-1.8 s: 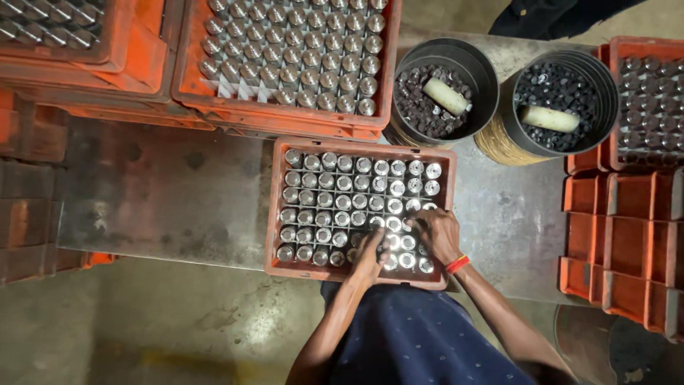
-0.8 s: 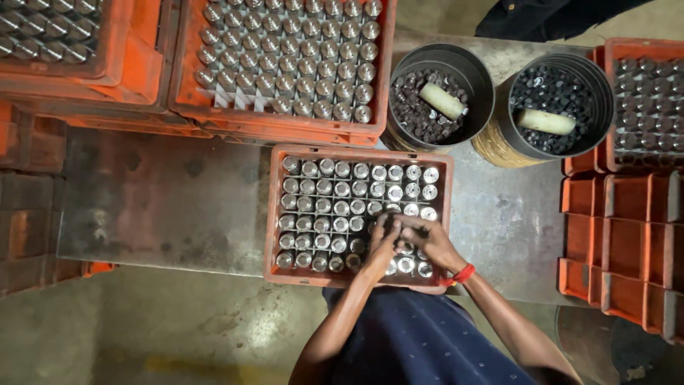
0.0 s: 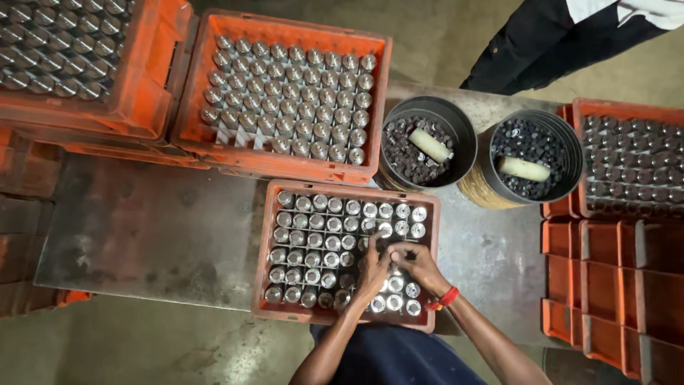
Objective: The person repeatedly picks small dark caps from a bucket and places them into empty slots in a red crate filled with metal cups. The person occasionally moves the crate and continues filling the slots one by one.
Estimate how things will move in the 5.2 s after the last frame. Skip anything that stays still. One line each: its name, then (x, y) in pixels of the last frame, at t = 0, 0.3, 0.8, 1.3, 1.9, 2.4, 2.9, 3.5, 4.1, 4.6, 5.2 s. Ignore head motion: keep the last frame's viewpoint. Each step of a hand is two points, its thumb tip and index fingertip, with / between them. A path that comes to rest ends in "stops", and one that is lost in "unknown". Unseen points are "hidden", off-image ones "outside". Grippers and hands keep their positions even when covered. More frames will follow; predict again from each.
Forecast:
handful of small dark caps: (384, 252) (376, 258) (376, 250) (372, 258) (386, 276) (369, 279) (347, 261) (365, 266) (372, 276) (378, 285) (377, 278)
left hand: (391, 249)/(384, 236) (373, 244)/(376, 239) (381, 251)/(383, 246) (373, 248)/(375, 244) (391, 265)/(396, 262) (372, 269)/(373, 265) (353, 254)/(357, 254) (360, 245)/(365, 239) (391, 264)/(401, 269) (378, 267)/(385, 268) (384, 269)/(389, 259)
right hand: (390, 253)/(386, 248) (406, 230)/(407, 224) (395, 242)/(390, 235) (402, 213)/(405, 208) (413, 274)/(414, 267) (411, 286)/(411, 278) (398, 188)/(398, 172) (444, 154)/(436, 161) (381, 281)/(379, 278) (425, 265)/(424, 259) (414, 267)/(416, 257)

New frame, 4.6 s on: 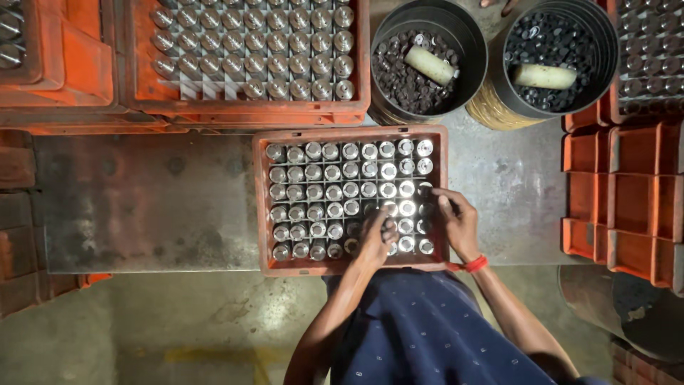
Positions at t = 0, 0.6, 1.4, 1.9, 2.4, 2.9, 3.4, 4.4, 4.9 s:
handful of small dark caps: (388, 228) (387, 222) (397, 217) (384, 220) (386, 221) (393, 224) (375, 228) (372, 228) hidden
left hand: (386, 210)/(394, 210) (392, 212)/(397, 201) (400, 209)/(407, 198) (386, 201)/(394, 205) (379, 202)/(385, 199) (390, 212)/(396, 200) (370, 212)/(376, 211) (365, 212)/(370, 215) (443, 218)/(453, 203)
right hand: (436, 201)/(433, 195) (424, 205)/(425, 194) (420, 205)/(413, 199) (420, 167)/(425, 161) (415, 200)/(413, 193) (411, 208)/(400, 200) (423, 152)/(432, 142) (421, 225)/(421, 223) (451, 168)/(441, 169)

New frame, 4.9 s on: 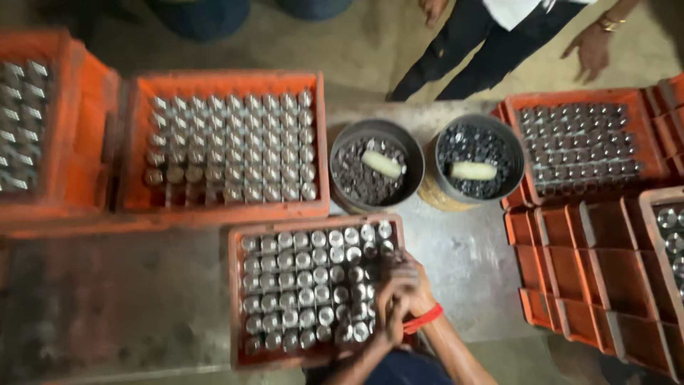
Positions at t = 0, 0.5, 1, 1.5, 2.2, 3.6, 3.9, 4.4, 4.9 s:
cream plastic cylinder: (473, 170) (473, 170) (473, 170) (471, 170) (489, 227) (386, 309) (408, 305) (405, 282) (403, 252)
left hand: (402, 300)/(412, 283) (285, 303)/(289, 296) (278, 318)/(280, 311) (253, 287)/(240, 292) (244, 272)/(236, 284) (249, 268)/(242, 279) stops
right hand: (413, 248)/(404, 250) (372, 180)/(375, 177) (364, 181)/(362, 173) (471, 179)/(476, 169) (480, 235)/(513, 196) (382, 311)/(387, 293) (403, 305)/(409, 291) (402, 282)/(409, 268) (398, 253)/(407, 236)

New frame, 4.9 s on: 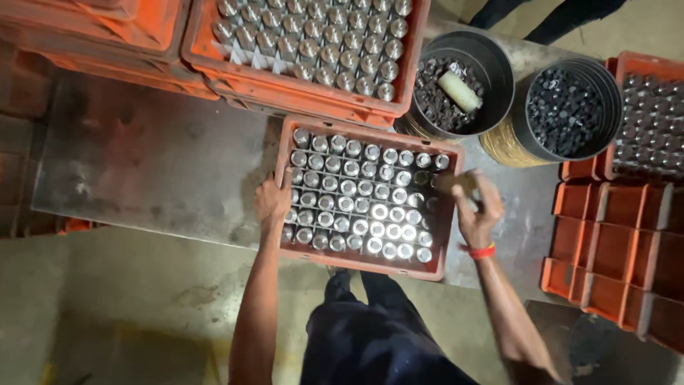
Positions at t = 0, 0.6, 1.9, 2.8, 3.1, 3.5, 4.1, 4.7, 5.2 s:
cream plastic cylinder: (460, 185) (434, 160) (421, 179) (412, 213) (394, 225) (392, 250) (366, 244) (361, 214) (361, 219)
left hand: (289, 170)/(277, 177) (290, 171)/(279, 180) (298, 171)/(277, 173) (296, 166)/(273, 166) (293, 166)/(271, 162) (284, 164)/(264, 159) (274, 197)/(256, 195) (273, 200)/(262, 198) (281, 204)/(272, 198)
right hand: (451, 187)/(466, 172) (433, 163)/(444, 147) (415, 184)/(427, 167) (411, 217)/(422, 205) (393, 234)/(400, 221) (382, 253)/(387, 236) (361, 254)/(360, 238) (351, 230)/(355, 215) (354, 225)/(360, 213)

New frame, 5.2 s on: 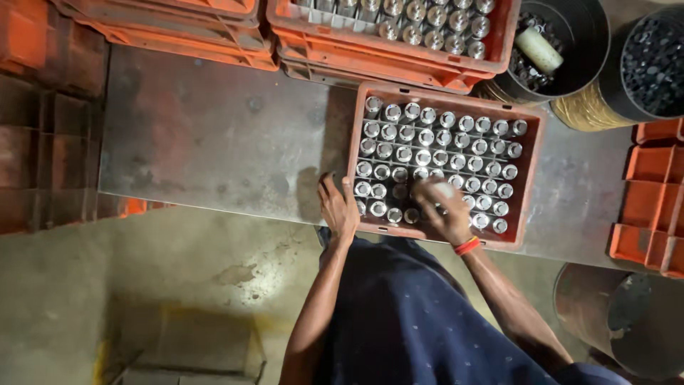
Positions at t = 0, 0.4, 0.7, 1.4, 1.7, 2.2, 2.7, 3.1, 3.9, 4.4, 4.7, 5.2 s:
cream plastic cylinder: (434, 190) (467, 173) (439, 157) (475, 123) (457, 105) (451, 99) (420, 101) (425, 125) (398, 169) (389, 191) (420, 186) (418, 210)
right hand: (425, 197)/(433, 184) (452, 179)/(465, 165) (436, 162)/(446, 146) (459, 129)/(473, 114) (438, 116)/(449, 100) (442, 108)/(456, 90) (403, 111)/(410, 96) (418, 129)/(426, 111) (389, 180)/(392, 165) (383, 202)/(384, 188) (412, 199)/(421, 181) (408, 218)/(415, 209)

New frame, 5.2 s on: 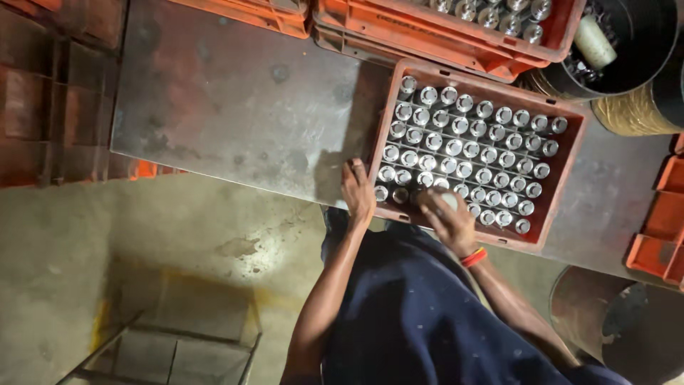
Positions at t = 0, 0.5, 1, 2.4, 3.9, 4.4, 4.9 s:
cream plastic cylinder: (441, 201) (405, 178) (432, 178) (436, 100) (441, 108) (432, 84) (491, 228)
right hand: (430, 208)/(438, 200) (394, 187)/(397, 170) (416, 189)/(426, 183) (420, 112)/(430, 93) (435, 112)/(448, 92) (422, 86)/(432, 61) (474, 232)/(488, 215)

